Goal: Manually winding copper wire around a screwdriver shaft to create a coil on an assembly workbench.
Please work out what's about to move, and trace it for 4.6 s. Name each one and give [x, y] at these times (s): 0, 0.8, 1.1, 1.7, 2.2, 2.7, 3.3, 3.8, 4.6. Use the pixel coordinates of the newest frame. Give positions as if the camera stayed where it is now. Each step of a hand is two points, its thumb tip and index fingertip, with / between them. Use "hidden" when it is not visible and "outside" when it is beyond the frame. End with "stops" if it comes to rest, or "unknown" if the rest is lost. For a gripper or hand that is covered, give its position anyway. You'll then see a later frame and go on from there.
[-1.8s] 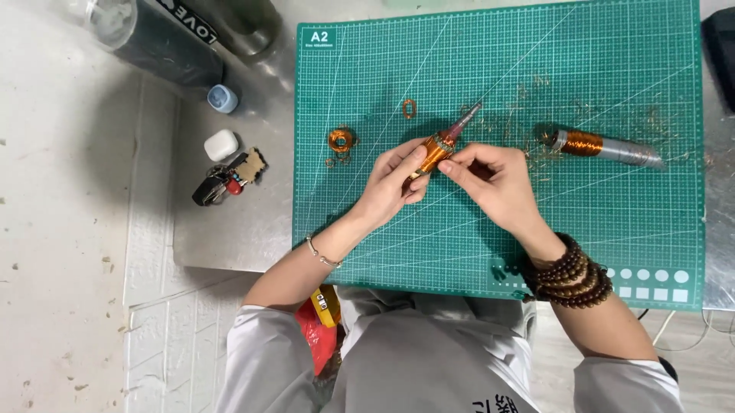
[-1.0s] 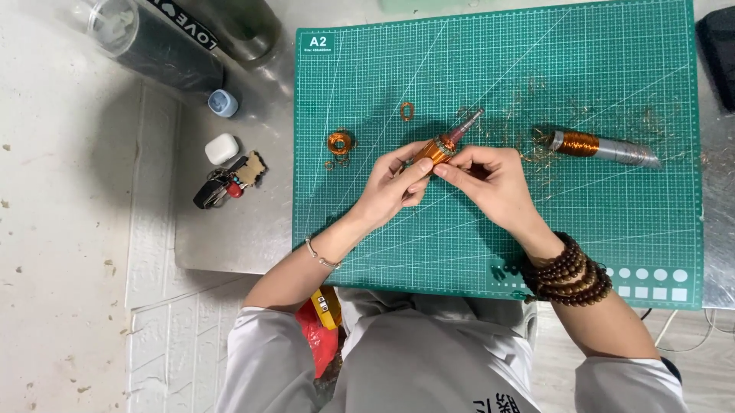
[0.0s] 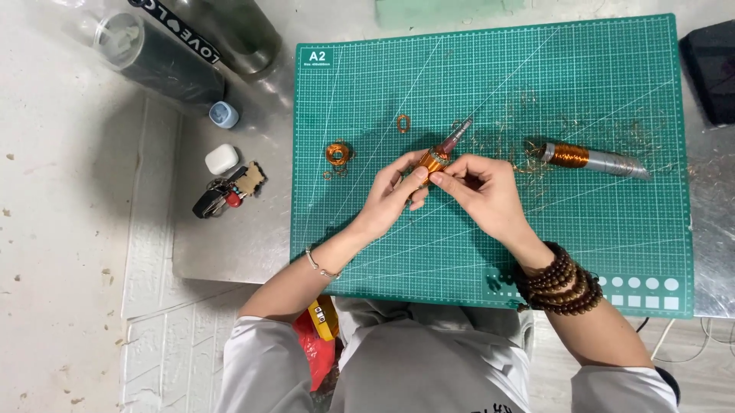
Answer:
screwdriver wound with copper wire: [436, 159] [450, 151] [459, 141] [455, 148] stops
left hand: [424, 173]/[435, 152] [435, 153]/[456, 139] [443, 144]/[465, 133] [442, 156]/[460, 142] [444, 157]/[464, 142] [444, 151]/[462, 135] [450, 154]/[449, 127] [448, 156]/[445, 130] [449, 159]/[447, 133]
right hand: [432, 176]/[436, 184] [457, 158]/[460, 177] [466, 153]/[469, 164] [458, 161]/[461, 168] [462, 159]/[461, 166] [459, 160]/[460, 168] [458, 161]/[457, 157] [463, 160]/[462, 162] [472, 163]/[472, 163]

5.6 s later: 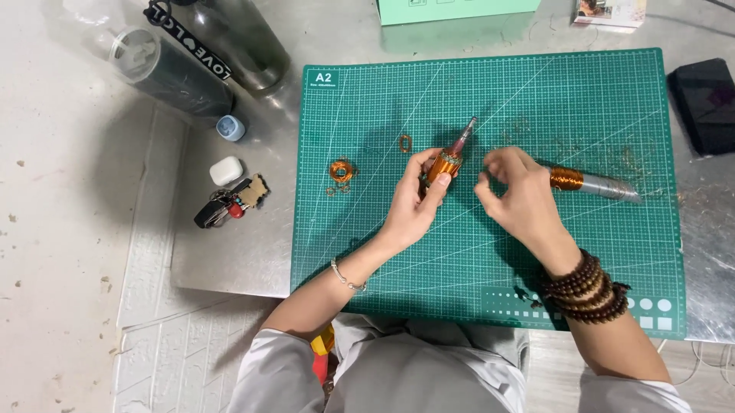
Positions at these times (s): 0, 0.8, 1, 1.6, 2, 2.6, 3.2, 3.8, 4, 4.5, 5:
screwdriver wound with copper wire: [448, 164] [452, 166] [453, 166] [446, 163] [447, 165] [451, 169] [442, 162] [425, 152] [414, 145] [406, 142] [376, 129]
left hand: [445, 178]/[443, 153] [451, 181]/[447, 154] [450, 183]/[446, 156] [444, 178]/[438, 153] [446, 179]/[438, 157] [451, 185]/[444, 163] [442, 180]/[435, 159] [426, 169]/[416, 143] [415, 161]/[405, 137] [407, 158]/[396, 133] [379, 147]/[367, 124]
right hand: [485, 174]/[487, 166] [456, 190]/[453, 188] [459, 189]/[458, 185] [455, 186]/[451, 178] [461, 181]/[457, 176] [465, 186]/[467, 191] [488, 181]/[490, 185] [502, 174]/[504, 176] [504, 172]/[506, 173] [515, 164]/[520, 167] [533, 156]/[538, 157]

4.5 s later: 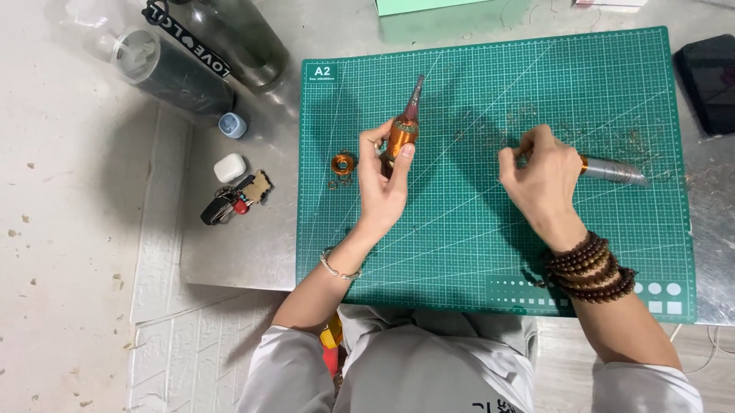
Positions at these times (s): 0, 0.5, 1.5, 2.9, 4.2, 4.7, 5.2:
screwdriver wound with copper wire: [404, 132] [373, 120] [419, 143] [421, 149] [317, 109] [405, 138] [436, 151]
left hand: [405, 148]/[393, 123] [376, 137]/[364, 115] [420, 161]/[408, 135] [423, 166]/[410, 139] [323, 128]/[305, 105] [414, 155]/[400, 131] [439, 169]/[426, 140]
right hand: [516, 151]/[521, 154] [534, 142]/[540, 143] [435, 184]/[434, 141] [495, 161]/[495, 167] [511, 155]/[513, 156] [471, 169]/[498, 131] [457, 168]/[452, 169]

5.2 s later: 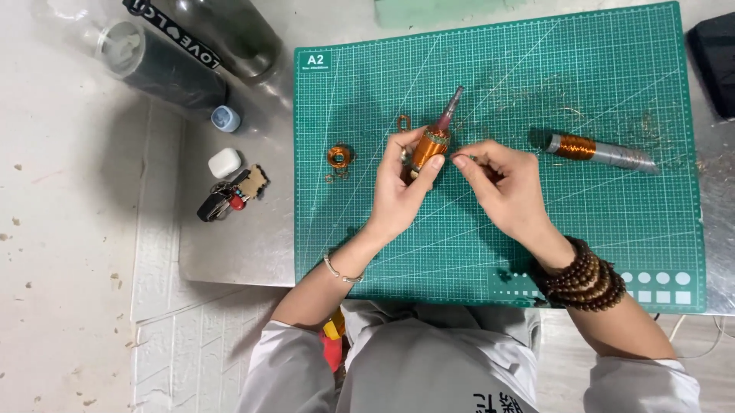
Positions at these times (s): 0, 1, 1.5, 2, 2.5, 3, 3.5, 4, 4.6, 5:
screwdriver wound with copper wire: [434, 141] [447, 148] [448, 147] [451, 148] [451, 148] [445, 147] [439, 145] [438, 145] [437, 145] [430, 138]
left hand: [437, 161]/[424, 130] [437, 158]/[453, 139] [429, 149]/[450, 140] [426, 158]/[450, 139] [437, 163]/[456, 140] [432, 154]/[451, 140] [423, 144]/[435, 141] [423, 146]/[433, 143] [417, 145]/[432, 138] [412, 141]/[426, 127]
right hand: [457, 159]/[451, 160] [460, 163]/[461, 158] [459, 162]/[459, 160] [459, 160]/[461, 159] [461, 162]/[464, 160] [460, 170]/[461, 169] [463, 166]/[463, 165] [463, 163]/[465, 159] [466, 166]/[467, 162] [472, 161]/[473, 158]

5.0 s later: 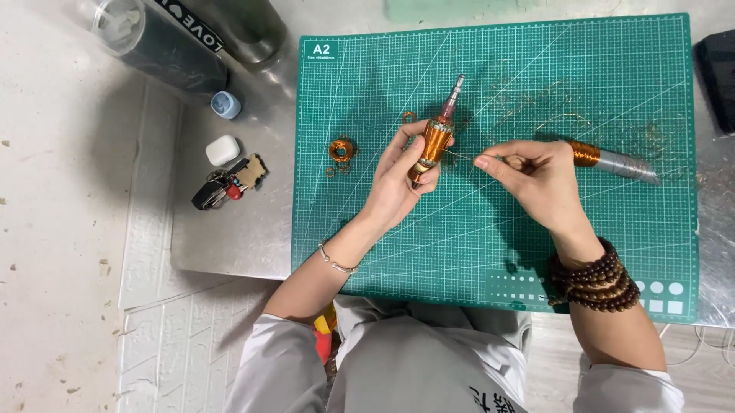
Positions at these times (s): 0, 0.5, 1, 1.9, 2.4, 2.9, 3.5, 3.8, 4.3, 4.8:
screwdriver wound with copper wire: [438, 138] [439, 139] [447, 147] [453, 151] [454, 152] [455, 152] [455, 150] [454, 152] stops
left hand: [420, 140]/[434, 126] [421, 144]/[436, 124] [433, 146]/[456, 133] [436, 148]/[462, 141] [440, 154]/[463, 144] [440, 155]/[463, 143] [442, 160]/[463, 143] [445, 162]/[463, 144] [429, 148]/[455, 136] [430, 152]/[457, 141]
right hand: [479, 163]/[479, 159] [487, 161]/[485, 156] [475, 160]/[477, 157] [465, 165]/[465, 162] [462, 167]/[465, 165] [464, 165]/[465, 165] [466, 169]/[466, 167] stops

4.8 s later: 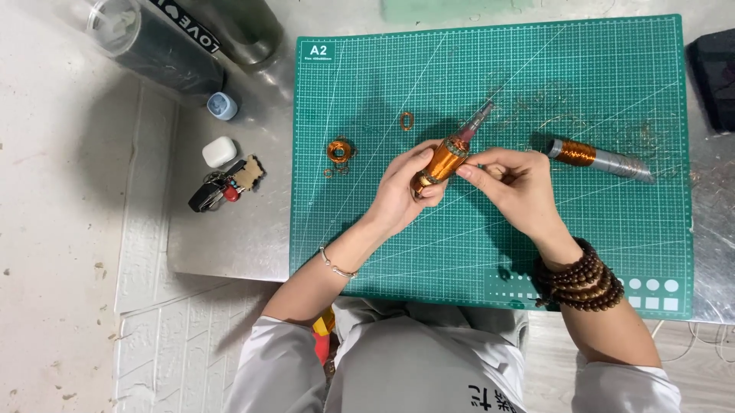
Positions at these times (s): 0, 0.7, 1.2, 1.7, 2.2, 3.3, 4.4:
screwdriver wound with copper wire: [449, 156] [446, 151] [443, 147] [440, 148] [438, 152] [428, 138] [443, 147]
left hand: [430, 153]/[456, 141] [432, 150]/[449, 143] [428, 144]/[444, 141] [424, 146]/[437, 140] [421, 140]/[441, 145] [426, 148]/[431, 109] [428, 152]/[444, 120]
right hand: [461, 171]/[460, 168] [460, 170]/[460, 170] [457, 172]/[453, 165] [461, 172]/[454, 161] [465, 168]/[456, 164] [480, 158]/[487, 129] [459, 162]/[457, 166]

